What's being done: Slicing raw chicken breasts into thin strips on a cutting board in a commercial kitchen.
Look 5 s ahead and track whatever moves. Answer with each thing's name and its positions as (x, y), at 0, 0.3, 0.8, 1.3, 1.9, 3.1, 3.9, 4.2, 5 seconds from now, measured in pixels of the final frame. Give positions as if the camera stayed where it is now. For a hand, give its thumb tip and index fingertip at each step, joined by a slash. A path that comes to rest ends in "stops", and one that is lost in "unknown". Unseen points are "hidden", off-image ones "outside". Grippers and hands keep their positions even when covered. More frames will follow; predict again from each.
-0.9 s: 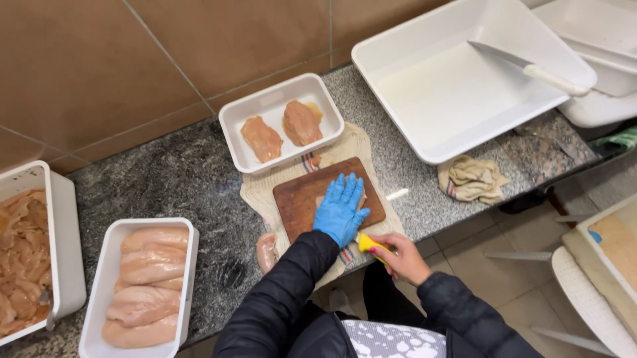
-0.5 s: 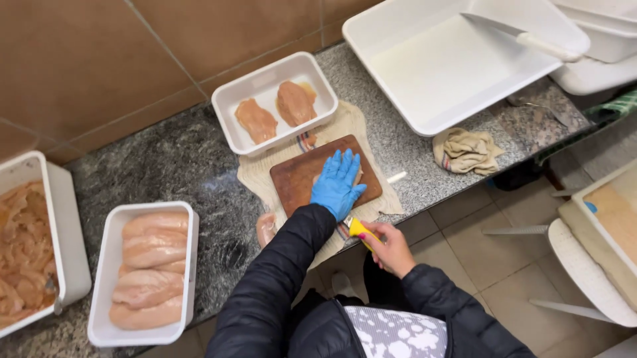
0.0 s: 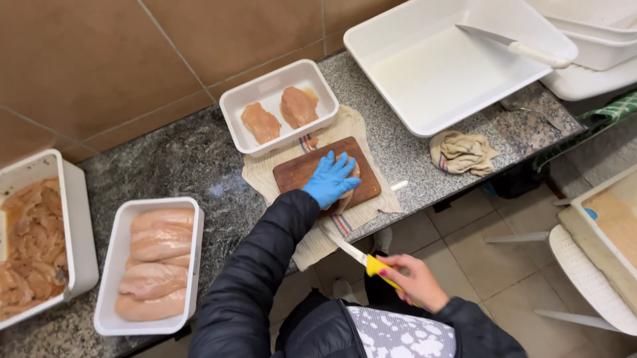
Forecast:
yellow-handled knife: (366, 261) (413, 244) (415, 190) (389, 179) (386, 166) (421, 188) (386, 197) (394, 190) (373, 195)
thin raw chicken slice: (345, 195) (338, 180) (347, 170) (296, 188) (247, 94) (258, 121) stops
raw chicken breast piece: (343, 201) (343, 201) (343, 201) (343, 201) (343, 201) (332, 183) (324, 159) (322, 165) (325, 176)
left hand: (349, 189)/(358, 179) (327, 175)/(323, 170) (351, 166)/(343, 164) (284, 160)/(292, 161) (237, 85)/(237, 78) (337, 166)/(331, 162) (345, 183)/(340, 161) (335, 177)/(333, 172) (331, 198)/(309, 179)
right hand: (384, 271)/(378, 260) (435, 259)/(427, 247) (432, 205)/(426, 194) (405, 190)/(398, 178) (402, 180)/(397, 168) (434, 200)/(431, 189) (399, 209)/(395, 197) (406, 206)/(403, 192) (386, 208)/(379, 194)

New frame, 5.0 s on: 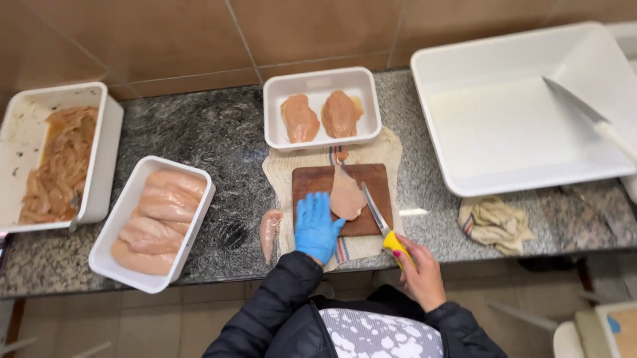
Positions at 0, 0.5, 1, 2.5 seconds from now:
yellow-handled knife: (387, 235) (369, 227) (364, 224) (376, 246)
left hand: (345, 220)/(329, 193) (369, 217)/(334, 191) (368, 215)/(335, 188) (352, 189)/(339, 164)
right hand: (396, 255)/(394, 237) (381, 249)/(377, 229) (374, 247)/(372, 231) (391, 260)/(384, 247)

